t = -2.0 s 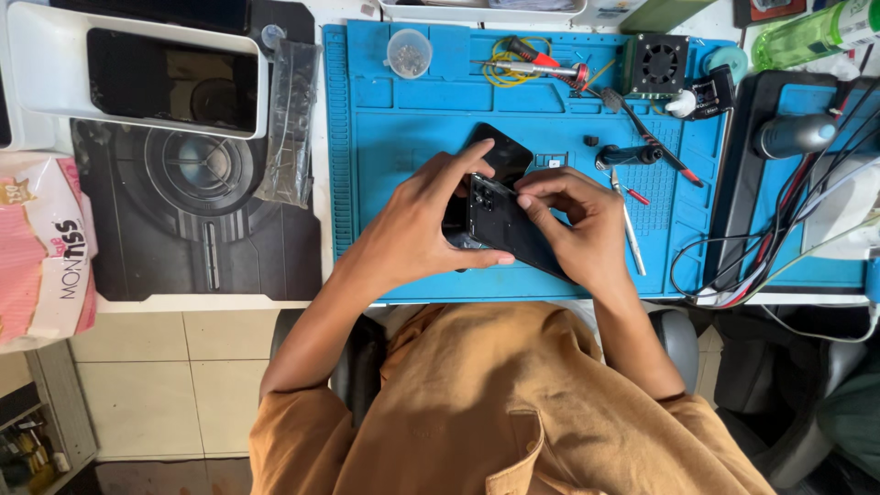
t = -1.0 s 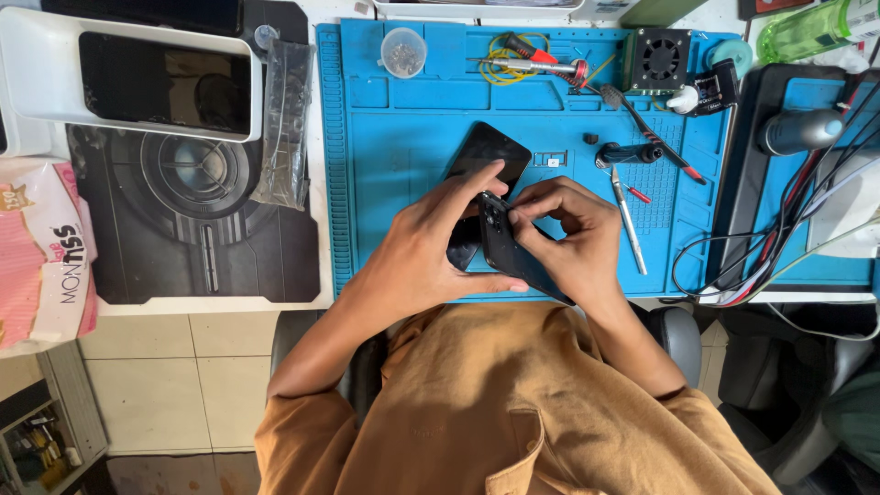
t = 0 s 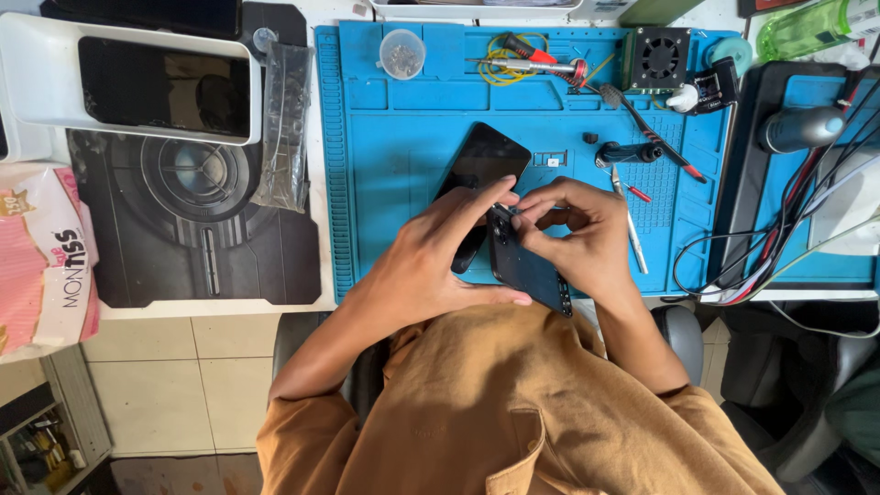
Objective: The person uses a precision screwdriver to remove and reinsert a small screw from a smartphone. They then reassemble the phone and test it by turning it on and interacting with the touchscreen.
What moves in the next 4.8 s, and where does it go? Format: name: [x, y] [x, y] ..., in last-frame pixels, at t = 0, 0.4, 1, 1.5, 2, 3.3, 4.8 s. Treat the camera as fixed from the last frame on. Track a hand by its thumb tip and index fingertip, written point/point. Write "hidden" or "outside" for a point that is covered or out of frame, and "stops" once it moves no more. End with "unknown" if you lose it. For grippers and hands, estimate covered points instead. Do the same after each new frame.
black phone back cover: [527, 265] [529, 269] [528, 268] [528, 278] [529, 284] [531, 288] [481, 236]
left hand: [526, 307]/[509, 174] [530, 310]/[516, 178] [532, 308]/[516, 173] [522, 326]/[519, 187] [511, 327]/[521, 184] [510, 336]/[539, 206] [515, 218]/[500, 171]
right hand: [519, 226]/[522, 201] [522, 218]/[525, 195] [525, 221]/[530, 201] [527, 238]/[528, 220] [534, 241]/[534, 223] [546, 243]/[544, 226] [518, 253]/[534, 207]

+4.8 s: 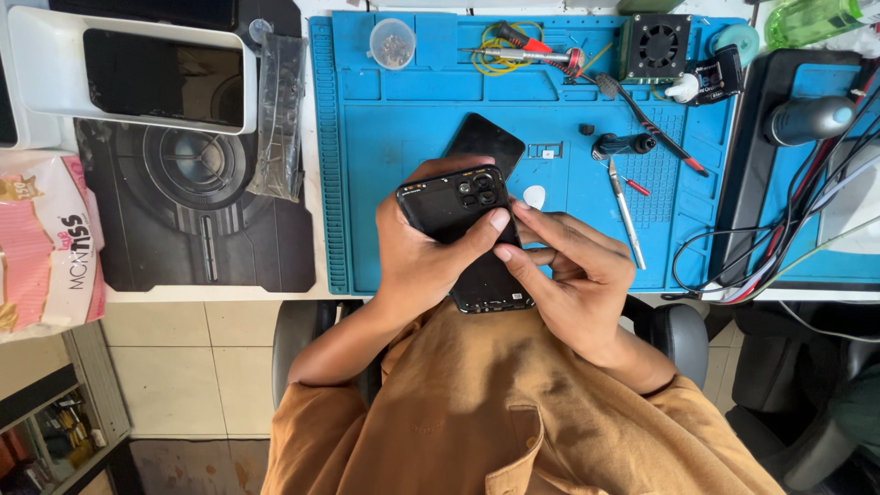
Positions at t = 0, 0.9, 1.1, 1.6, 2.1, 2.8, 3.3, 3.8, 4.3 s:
black phone back cover: [467, 231] [471, 231] [471, 231] [469, 230] [513, 226] [525, 171] [556, 190] [563, 182] [572, 163]
black touchscreen smartphone: [484, 146] [484, 146] [484, 146] [484, 146] [484, 146] [484, 146] [475, 180] [472, 195] [549, 181]
left hand: [500, 213]/[485, 165] [506, 214]/[487, 156] [505, 212]/[487, 156] [504, 200]/[484, 169] [453, 243]/[436, 147] [452, 199]/[384, 117] [482, 232]/[429, 142] [469, 232]/[394, 131] [548, 236]/[453, 135]
right hand: [506, 249]/[521, 202] [514, 249]/[531, 214] [514, 248]/[534, 207] [509, 246]/[523, 201] [554, 240]/[599, 173] [567, 179]/[591, 131] [601, 181]/[568, 175] [652, 188]/[562, 156] [572, 197]/[538, 155]

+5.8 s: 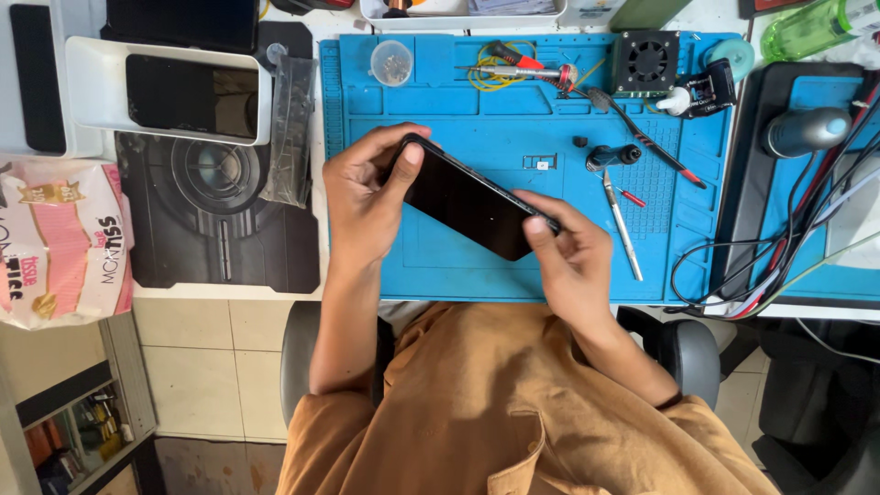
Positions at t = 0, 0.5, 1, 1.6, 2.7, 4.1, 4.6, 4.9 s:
black phone back cover: [484, 179] [473, 184] [465, 179] [480, 191] [497, 199] [475, 233] [493, 216] [496, 215]
black touchscreen smartphone: [472, 203] [462, 202] [456, 199] [472, 218] [494, 198] [469, 232] [484, 223] [490, 231]
left hand: [420, 147]/[423, 129] [391, 152]/[406, 144] [372, 145]/[389, 137] [408, 177]/[395, 175] [459, 209]/[461, 188] [454, 238]/[452, 217] [449, 208]/[451, 184] [476, 210]/[473, 196]
right hand: [529, 219]/[522, 197] [538, 228]/[534, 205] [536, 232]/[538, 203] [543, 217]/[555, 193] [535, 207]/[541, 187] [510, 248]/[528, 229] [523, 233]/[546, 217] [518, 235]/[535, 212]

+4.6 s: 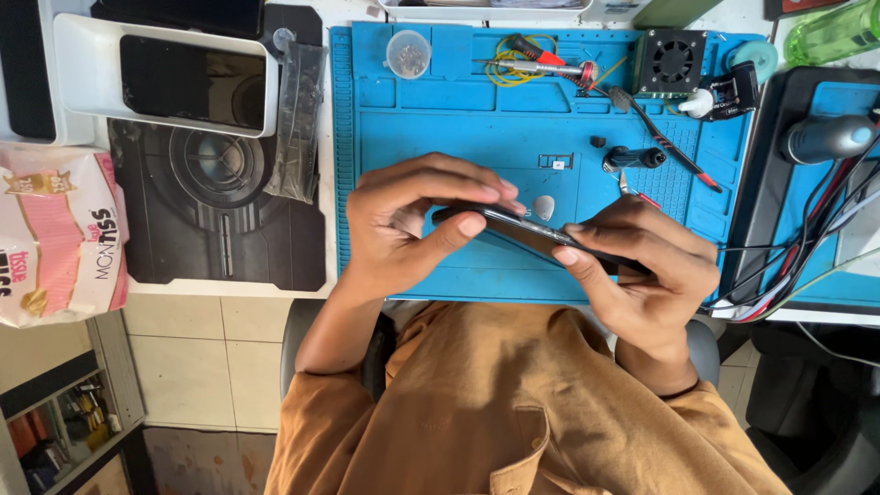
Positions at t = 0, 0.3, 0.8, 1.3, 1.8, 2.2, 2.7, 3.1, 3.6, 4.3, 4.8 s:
black touchscreen smartphone: [525, 238] [530, 246] [519, 235] [491, 223] [488, 226] [494, 238] [494, 229] [490, 221] [497, 230] stops
left hand: [488, 220]/[491, 195] [514, 222]/[513, 207] [502, 184]/[489, 125] [508, 178]/[474, 125] [515, 185]/[485, 125] [522, 190]/[508, 128] [523, 185]/[507, 133] [517, 175]/[498, 125] [524, 180]/[514, 127] [520, 175]/[524, 126] [525, 182]/[515, 134]
right hand: [556, 244]/[582, 229] [552, 246]/[571, 223] [557, 234]/[581, 190] [540, 220]/[541, 199] [540, 209]/[542, 207] [546, 221]/[541, 224] [546, 214]/[535, 205] [542, 214]/[542, 198] [546, 218]/[539, 217] [544, 224]/[542, 213] [552, 232]/[546, 221]

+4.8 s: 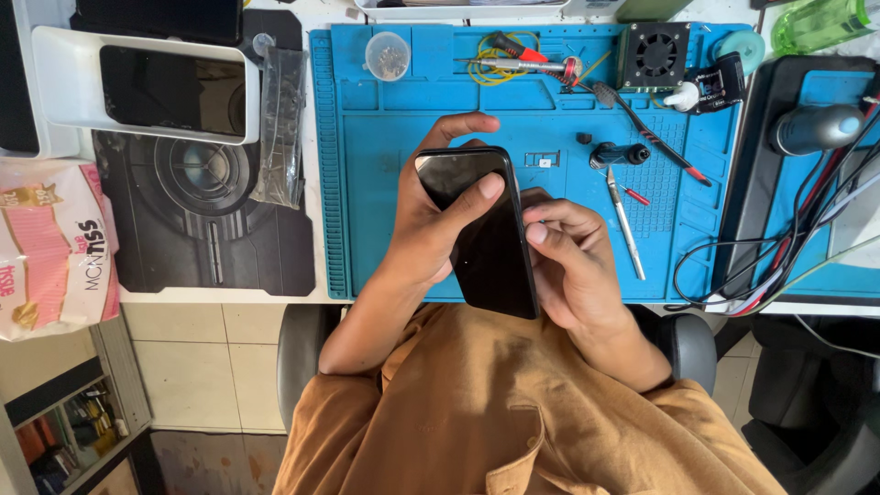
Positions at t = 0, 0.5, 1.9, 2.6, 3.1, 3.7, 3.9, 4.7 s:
black touchscreen smartphone: [485, 235] [488, 235] [492, 231] [493, 228] [492, 228] [493, 228] [493, 228] [489, 207]
left hand: [503, 182]/[492, 134] [516, 189]/[498, 133] [519, 185]/[501, 132] [519, 182]/[501, 124] [518, 183]/[501, 123] [518, 180]/[503, 132] [518, 183]/[503, 126] [451, 154]/[441, 105]
right hand: [536, 231]/[529, 220] [543, 228]/[540, 221] [543, 221]/[542, 212] [545, 223]/[544, 212] [551, 223]/[545, 212] [561, 211]/[548, 212] [554, 206]/[549, 206] [553, 174]/[506, 172]

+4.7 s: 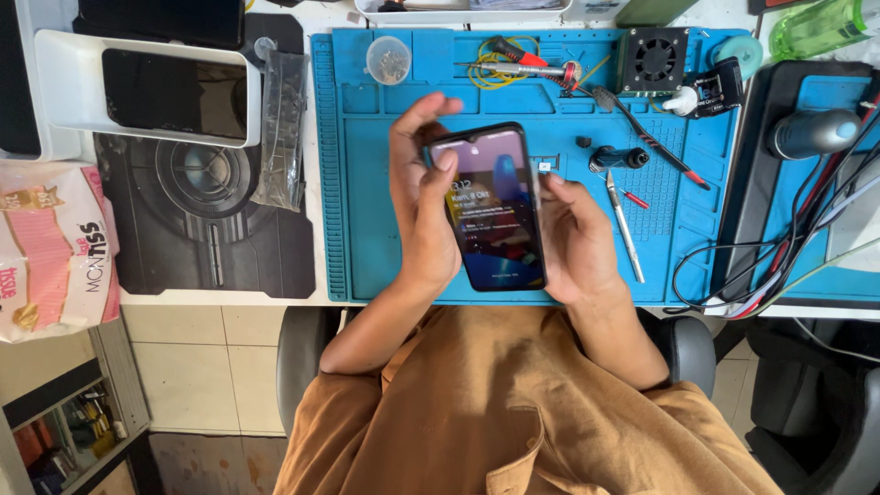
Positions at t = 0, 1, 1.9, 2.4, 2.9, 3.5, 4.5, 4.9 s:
left hand: [453, 157]/[443, 107] [493, 229]/[437, 126] [496, 225]/[437, 124] [499, 238]/[439, 124] [514, 284]/[443, 122] [499, 269]/[437, 126] [521, 266]/[443, 141] [483, 210]/[458, 139]
right hand: [554, 177]/[508, 174] [562, 181]/[502, 162] [559, 175]/[502, 164] [559, 177]/[480, 170] [564, 182]/[484, 167] [563, 180]/[493, 170] [563, 179]/[506, 159] [562, 176]/[506, 156]

